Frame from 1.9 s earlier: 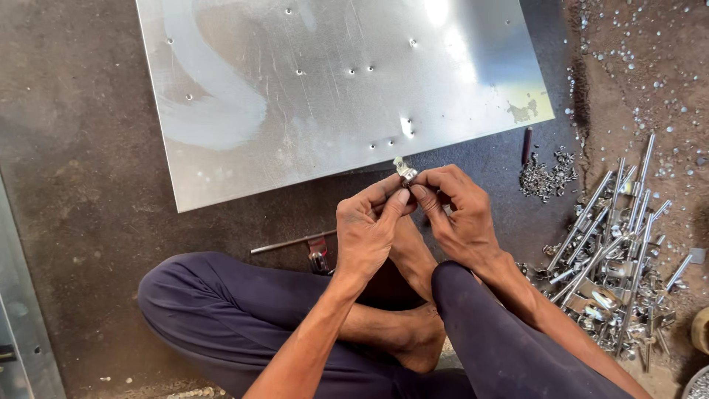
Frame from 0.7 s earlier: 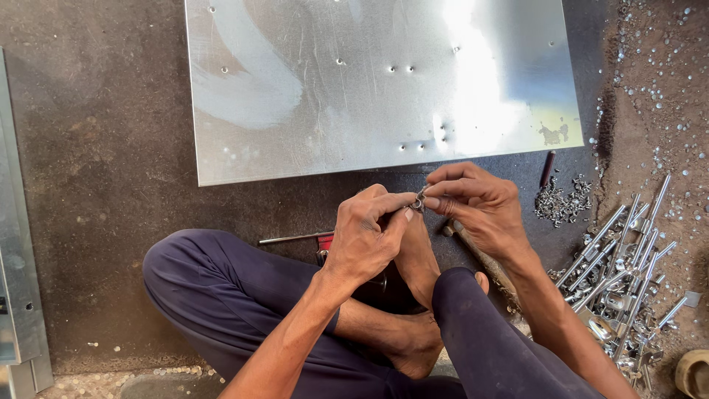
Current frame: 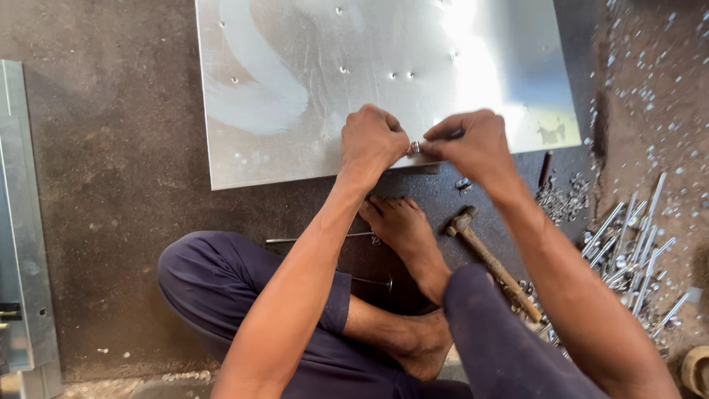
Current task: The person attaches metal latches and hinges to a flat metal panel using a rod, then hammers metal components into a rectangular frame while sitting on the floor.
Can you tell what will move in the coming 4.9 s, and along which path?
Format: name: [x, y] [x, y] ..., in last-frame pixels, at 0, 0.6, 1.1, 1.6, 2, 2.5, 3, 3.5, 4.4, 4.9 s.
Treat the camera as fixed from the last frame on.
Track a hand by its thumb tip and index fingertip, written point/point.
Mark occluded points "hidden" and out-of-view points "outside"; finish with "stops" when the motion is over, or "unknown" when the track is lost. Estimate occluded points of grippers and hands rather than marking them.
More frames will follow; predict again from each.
rectangular sheet-metal door panel: [385, 72] [362, 16] [447, 9] [358, 44] [353, 6] [349, 45] [359, 35] [369, 36] [380, 49] [362, 37]
wooden-handled hammer: [491, 259] [491, 259] [491, 259] [491, 259] [491, 259] [491, 259] [491, 259] [488, 253] [439, 189] [606, 275]
dark steel anvil block: [419, 170] [419, 170] [419, 170] [423, 135] [426, 117] hidden hidden hidden hidden hidden
left hand: [400, 143]/[402, 140] [302, 170]/[284, 115] [363, 136]/[362, 131] [377, 136]/[382, 151] [343, 81]/[353, 87] [361, 160]/[357, 162] [371, 166]/[370, 161] [371, 157]/[362, 143] [372, 162]/[347, 130] [370, 163]/[353, 137]
right hand: [426, 147]/[427, 137] [426, 137]/[437, 117] [463, 97]/[473, 96] [430, 152]/[399, 145] [370, 153]/[404, 102] [471, 143]/[473, 139] [467, 155]/[468, 152] [500, 269]/[505, 261] [463, 225]/[465, 243] [424, 211]/[427, 198]

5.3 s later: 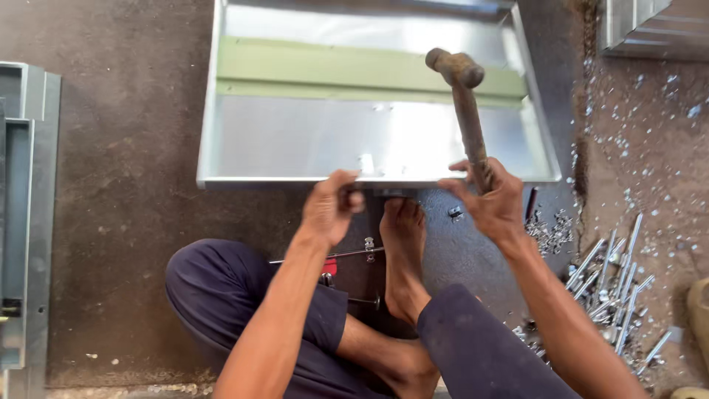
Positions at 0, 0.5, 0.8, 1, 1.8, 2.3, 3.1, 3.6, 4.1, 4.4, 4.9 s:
rectangular sheet-metal door panel: [373, 83] [397, 65] [418, 70] [426, 65] [423, 63] [459, 69] stops
wooden-handled hammer: [469, 122] [486, 125] [459, 192] [451, 192] [607, 288] [510, 258] [558, 273] stops
small metal latch catch: [455, 214] [455, 214] [455, 214] [455, 214] [455, 214] [455, 214] [460, 204] [477, 199] [471, 202] [462, 205] [449, 213]
left hand: [354, 173]/[353, 176] [387, 172]/[377, 160] [384, 176]/[376, 161] [384, 174]/[367, 154] [376, 174]/[361, 153] [452, 223]/[449, 208] [459, 211]/[457, 194] [470, 210]/[470, 203] [465, 212]/[465, 208] [456, 212]/[457, 209] [444, 212]/[447, 205]
right hand: [450, 183]/[468, 186] [470, 188]/[480, 191] [465, 251]/[457, 251] [463, 240]/[459, 236] [382, 205]/[381, 194] [506, 297]/[515, 295] [549, 195]/[550, 190] [482, 214]/[482, 209] [478, 212]/[476, 208] [482, 214]/[481, 209] [453, 217]/[454, 204]

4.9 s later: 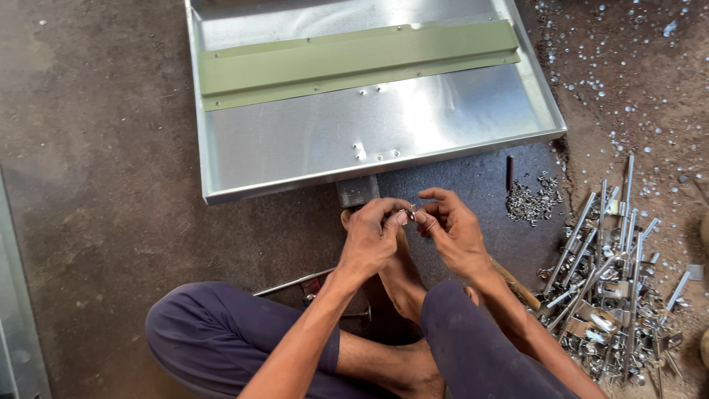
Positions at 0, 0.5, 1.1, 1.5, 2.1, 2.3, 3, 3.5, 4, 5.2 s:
rectangular sheet-metal door panel: [368, 72] [368, 72] [393, 24] outside [368, 82] [366, 84] [362, 78] [361, 75] [367, 80] [340, 106]
small metal latch catch: [411, 213] [399, 210] [362, 52] outside hidden hidden hidden hidden hidden hidden
left hand: [405, 213]/[408, 205] [384, 203]/[378, 181] unknown
right hand: [418, 216]/[417, 202] [414, 209]/[406, 198] [377, 74]/[382, 56] [348, 4]/outside [400, 120]/[373, 127] [383, 152]/[379, 153] [389, 174]/[380, 171] [384, 190]/[368, 170] [386, 201]/[375, 170] [400, 209]/[406, 208]

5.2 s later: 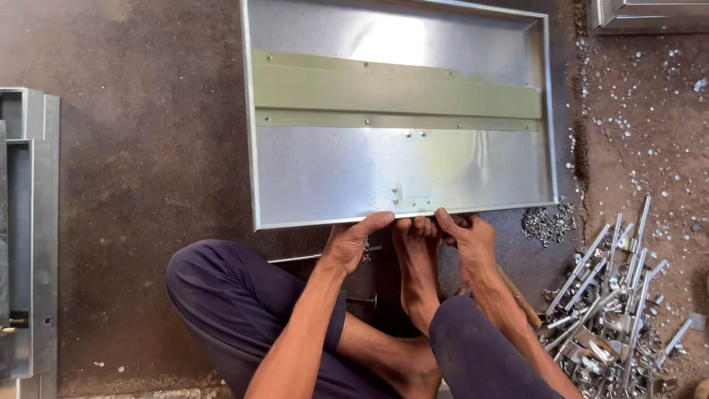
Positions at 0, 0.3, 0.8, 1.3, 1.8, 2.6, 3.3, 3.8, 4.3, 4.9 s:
rectangular sheet-metal door panel: [401, 109] [398, 109] [411, 107] [415, 111] [407, 105] [447, 71] [420, 83] [412, 78] [411, 79] [403, 70]
wooden-handled hammer: [507, 286] [476, 263] [430, 230] [426, 228] [585, 310] [488, 261] [488, 261] hidden hidden [470, 240]
dark steel anvil block: hidden hidden hidden hidden hidden [401, 199] [376, 192] [352, 184] stops
left hand: [388, 221]/[386, 209] [371, 221]/[379, 215] [374, 214]/[380, 208] [372, 217]/[379, 210] [371, 217]/[379, 214] [400, 129]/[397, 126] [376, 168]/[387, 171] [367, 177]/[380, 175] [290, 142]/[253, 129] [301, 152]/[277, 143]
right hand: [441, 216]/[446, 216] [488, 287]/[505, 275] [452, 269]/[454, 279] [453, 263]/[463, 281] [509, 301]/[493, 283] [372, 162]/[381, 141] [411, 183]/[409, 166] [406, 188]/[407, 174] [404, 188]/[405, 177] [486, 273]/[502, 264]

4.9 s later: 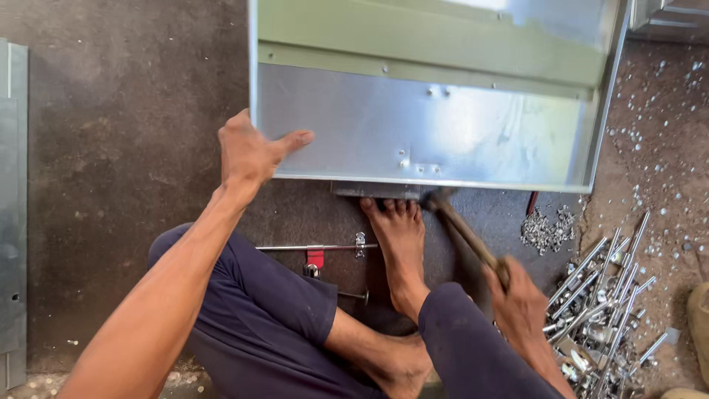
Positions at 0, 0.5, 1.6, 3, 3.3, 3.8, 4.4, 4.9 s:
rectangular sheet-metal door panel: [432, 58] [441, 64] [444, 86] [484, 138] [464, 130] stops
wooden-handled hammer: [471, 241] [460, 214] [470, 251] hidden [559, 367] stops
steel sliding bolt rod with hasp: [317, 247] [317, 247] [317, 247] [309, 261] [258, 215] [375, 153] [428, 144] [387, 139]
left hand: [310, 138]/[283, 124] [313, 139]/[277, 131] [318, 159]/[277, 144] [341, 270]/[348, 267] [283, 203]/[282, 199] [443, 164]/[446, 159] [475, 149]/[470, 149] [430, 142]/[428, 133]
right hand: [484, 275]/[500, 267] [464, 262]/[455, 262] [455, 244]/[460, 238] [477, 264]/[457, 257] [598, 244]/[582, 247] [558, 236]/[564, 224] [580, 222]/[582, 218] [443, 121]/[442, 120]

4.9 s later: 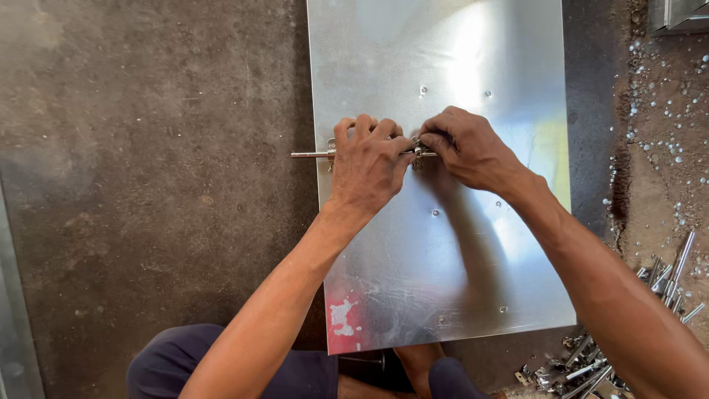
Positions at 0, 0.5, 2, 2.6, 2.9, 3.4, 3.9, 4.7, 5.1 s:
rectangular sheet-metal door panel: [443, 150] [443, 150] [434, 166] [678, 304] outside [425, 159] [405, 133] [376, 107] [352, 122]
wooden-handled hammer: outside outside outside outside outside outside outside [488, 285] [522, 321]
dark steel anvil block: [361, 309] [361, 309] [361, 309] [361, 309] [368, 306] [376, 304] hidden hidden hidden
small metal loop bracket: [331, 153] [331, 153] [318, 171] hidden hidden hidden hidden hidden hidden
steel sliding bolt rod with hasp: [371, 154] [371, 150] [366, 156] [706, 184] [548, 247] [458, 283] [438, 255] [400, 254] [398, 269]
left hand: [414, 158]/[411, 148] [412, 156]/[410, 140] [344, 199]/[341, 169] outside [614, 386]/outside [378, 315]/[396, 305] [354, 162]/[376, 152] [333, 171]/[355, 161] [333, 189]/[353, 179]
right hand: [425, 134]/[425, 132] [431, 126]/[435, 119] [421, 166]/[418, 146] outside [634, 158]/[598, 115] [475, 208]/[443, 192] [409, 265]/[426, 213] [479, 275]/[512, 250] [528, 311]/[544, 299]

